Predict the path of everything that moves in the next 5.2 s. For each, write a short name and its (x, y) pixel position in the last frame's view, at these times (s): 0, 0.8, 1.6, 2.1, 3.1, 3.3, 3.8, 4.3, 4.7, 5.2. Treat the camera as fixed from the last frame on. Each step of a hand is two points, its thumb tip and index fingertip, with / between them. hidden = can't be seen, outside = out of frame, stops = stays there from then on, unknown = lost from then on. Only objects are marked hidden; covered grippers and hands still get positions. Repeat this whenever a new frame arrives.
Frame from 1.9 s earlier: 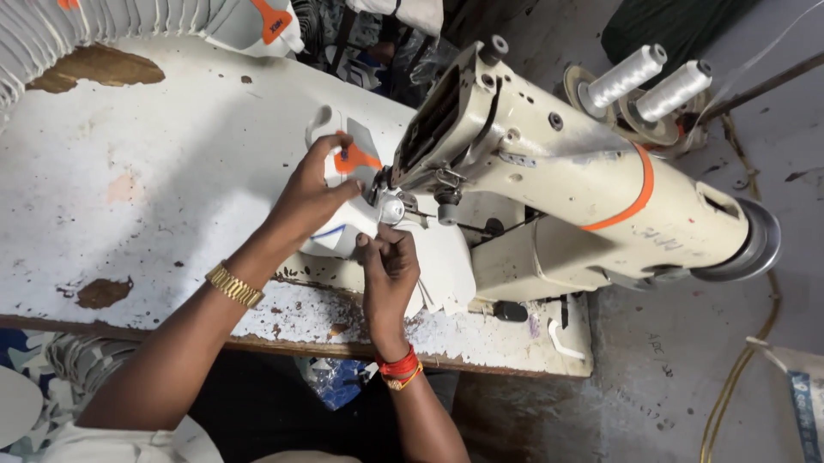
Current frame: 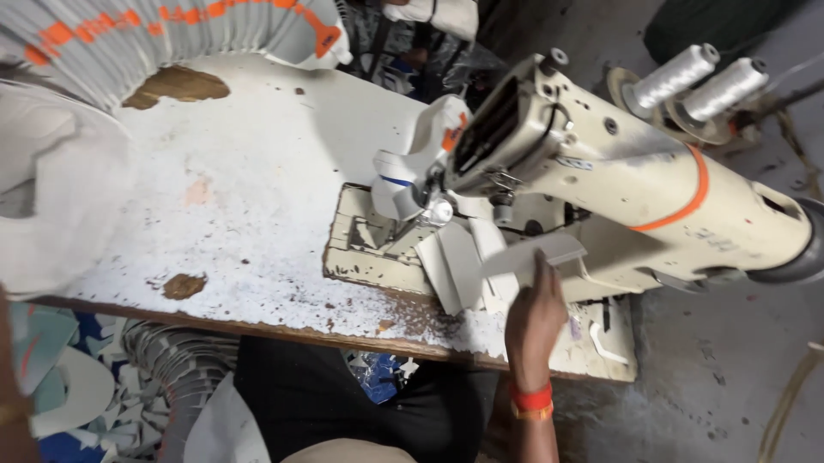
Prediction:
white and grey shoe upper with orange heel patch: (415, 161) (415, 161) (415, 161) (415, 161) (415, 161) (415, 161) (415, 161) (444, 115) (465, 84) hidden
white and grey shoe upper with orange heel patch: hidden (311, 269) (348, 277) (359, 281) (429, 270) (407, 259) (401, 239) (402, 229) (412, 223) (417, 232)
white oval heel stiffener: (530, 255) (326, 351) (388, 252) hidden hidden hidden hidden hidden hidden hidden
right hand: (526, 283)/(531, 252) (363, 344)/(359, 341) (408, 299)/(407, 262) (380, 325)/(396, 267) (464, 302)/(470, 257) (435, 299)/(452, 256) (430, 277)/(453, 238) (473, 231)/(504, 206) (524, 199)/(502, 198) (434, 308)/(436, 295)

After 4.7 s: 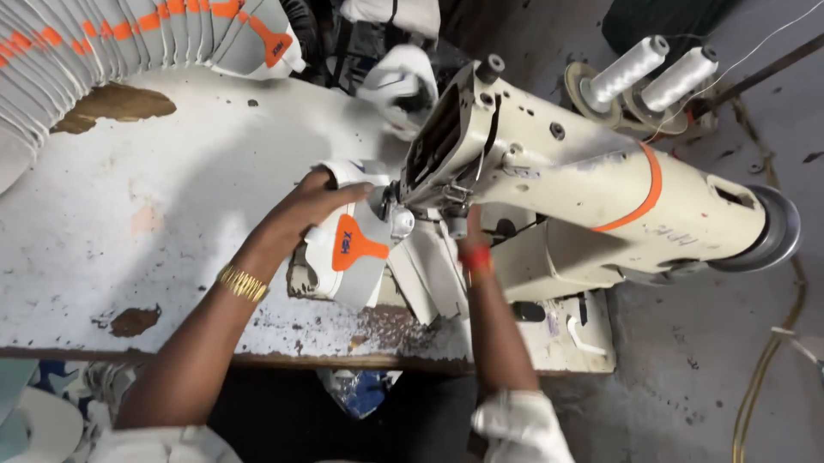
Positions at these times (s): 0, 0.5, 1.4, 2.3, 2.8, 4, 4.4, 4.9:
white and grey shoe upper with orange heel patch: (350, 234) (358, 245) (353, 202) (372, 189) stops
white and grey shoe upper with orange heel patch: hidden hidden hidden hidden outside (256, 306) (279, 310) (294, 316)
white oval heel stiffener: hidden hidden hidden (453, 264) (454, 325) (277, 391) (320, 292) hidden
left hand: (362, 200)/(365, 188) (363, 268)/(322, 197) (364, 206)/(340, 151) (315, 169)/(309, 155) outside (199, 314)/(215, 291) (266, 329)/(270, 295) (288, 323)/(291, 289)
right hand: (470, 199)/(449, 199) (373, 321)/(376, 307) (375, 254)/(379, 244) (438, 281)/(442, 272) (464, 323)/(465, 312) (310, 389)/(294, 380) (336, 311)/(340, 270) (306, 359)/(322, 291)

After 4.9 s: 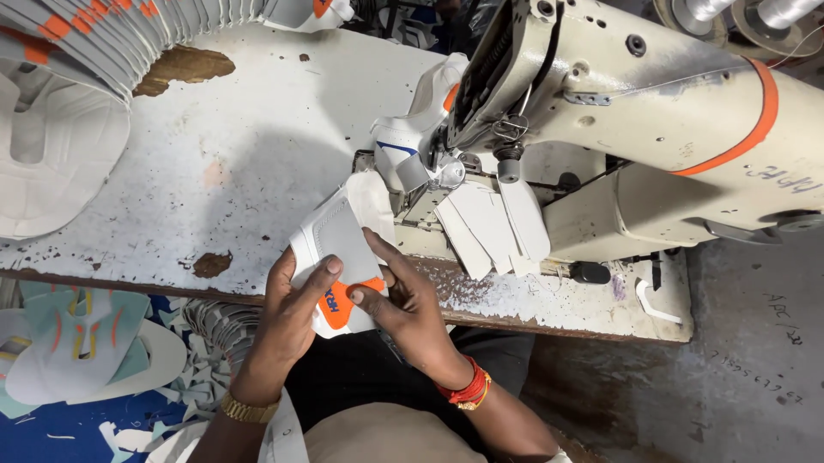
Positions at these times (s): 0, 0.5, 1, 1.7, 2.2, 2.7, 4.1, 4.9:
white and grey shoe upper with orange heel patch: (340, 257) (347, 255) (414, 211) (388, 187) (391, 181) (382, 174) (388, 153) (411, 120)
left hand: (333, 264)/(336, 232) (358, 232)/(362, 206) (433, 183)/(424, 154) (412, 156)/(420, 132) (409, 156)/(417, 125) (393, 203)/(361, 144) (402, 149)/(392, 102) (347, 101)/(322, 55)
right hand: (353, 299)/(366, 234) (379, 308)/(395, 248) (443, 247)/(454, 197) (406, 230)/(428, 200) (467, 169)/(471, 145) (433, 238)/(438, 220) (417, 204)/(421, 193) (477, 227)/(483, 214)

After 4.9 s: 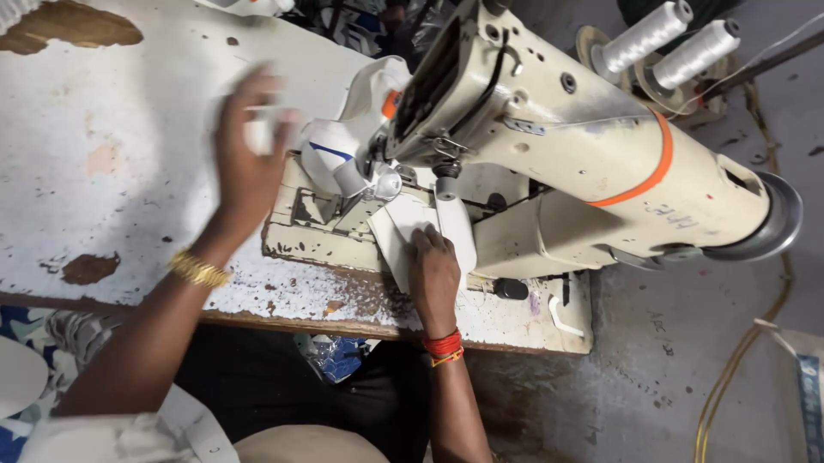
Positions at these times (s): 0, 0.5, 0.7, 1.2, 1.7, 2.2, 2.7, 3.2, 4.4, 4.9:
white and grey shoe upper with orange heel patch: (354, 131) (354, 131) (354, 131) (354, 131) (354, 131) (354, 131) (354, 131) (354, 131) (408, 205) (423, 27)
white and grey shoe upper with orange heel patch: hidden outside outside (252, 248) (228, 273) (256, 274) (279, 277) (340, 253) (321, 195) (324, 189)
white oval heel stiffener: (418, 229) (471, 244) (394, 275) (290, 251) (289, 331) (290, 247) hidden hidden hidden hidden
left hand: (287, 117)/(262, 71) outside outside (251, 330)/(237, 304) (195, 295)/(202, 265) (243, 278)/(251, 245) (270, 276)/(278, 248) (358, 229)/(350, 205) (349, 162)/(363, 148) (348, 158)/(354, 145)
right hand: (412, 248)/(418, 235) (461, 265)/(463, 257) (392, 294)/(396, 278) (294, 273)/(276, 257) (319, 337)/(307, 327) (313, 295)/(308, 244) (300, 319)/(310, 255) (371, 291)/(382, 240) (395, 220)/(406, 202) (442, 166)/(430, 152)

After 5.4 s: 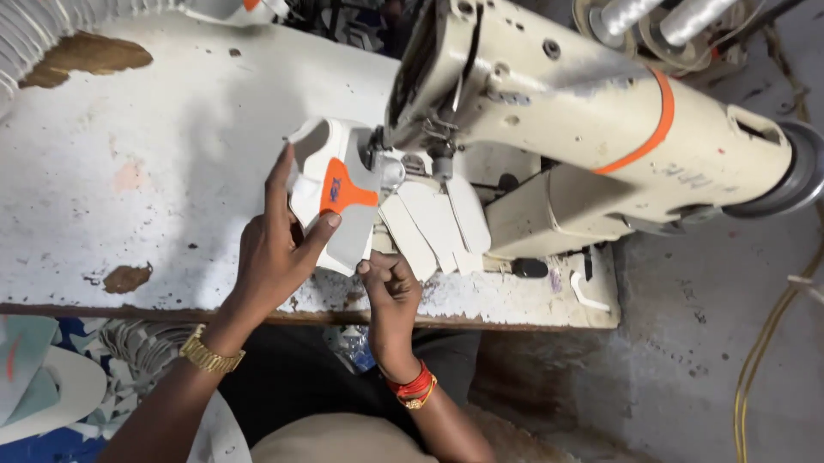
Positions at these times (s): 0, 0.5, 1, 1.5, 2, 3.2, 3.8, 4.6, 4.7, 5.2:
white and grey shoe upper with orange heel patch: (332, 195) (332, 205) (311, 156) (348, 114) (357, 131) stops
white and grey shoe upper with orange heel patch: hidden hidden hidden hidden hidden (229, 198) (222, 272) (263, 268) (267, 268) (280, 280)
white oval heel stiffener: hidden hidden hidden (423, 213) (430, 228) (247, 270) (346, 280) hidden hidden hidden
left hand: (336, 219)/(284, 151) (337, 242)/(324, 171) (327, 165)/(305, 106) (366, 129)/(349, 42) (130, 115)/(39, 89) (237, 327)/(225, 283) (214, 269)/(225, 252) (256, 269)/(271, 248) (257, 271)/(273, 247) (275, 260)/(284, 235)
right hand: (366, 267)/(365, 262) (338, 285)/(344, 285) (349, 215)/(348, 210) (406, 222)/(410, 213) (450, 233)/(453, 217) (271, 277)/(260, 273) (351, 303)/(343, 292) (280, 313)/(298, 245) (283, 313)/(301, 247) (300, 317)/(320, 255)

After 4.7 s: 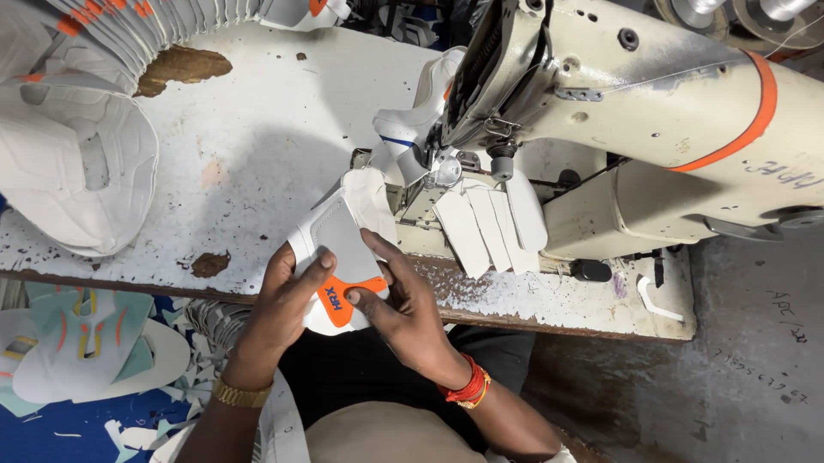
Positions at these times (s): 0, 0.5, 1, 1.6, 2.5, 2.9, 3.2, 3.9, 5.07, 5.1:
white and grey shoe upper with orange heel patch: (415, 118) (415, 118) (415, 118) (415, 118) (451, 56) (465, 32) (467, 17) hidden hidden hidden
white and grey shoe upper with orange heel patch: (341, 253) (348, 266) (367, 248) (403, 209) (392, 190) (402, 195) (382, 177) (386, 195) (421, 114) (421, 113)
left hand: (325, 257)/(338, 235) (341, 246)/(348, 223) (371, 221)/(376, 198) (418, 175)/(410, 147) (413, 149)/(421, 126) (411, 133)/(403, 114) (396, 161)/(370, 131) (398, 226)/(391, 167) (443, 107)/(454, 10) (442, 106)/(450, 11)
right hand: (350, 298)/(365, 235) (366, 302)/(383, 242) (396, 298)/(414, 239) (418, 246)/(434, 199) (453, 170)/(457, 149) (487, 121)/(506, 95) (472, 183)/(482, 173) (400, 277)/(413, 266) (520, 181)/(536, 167) (519, 180)/(541, 163)

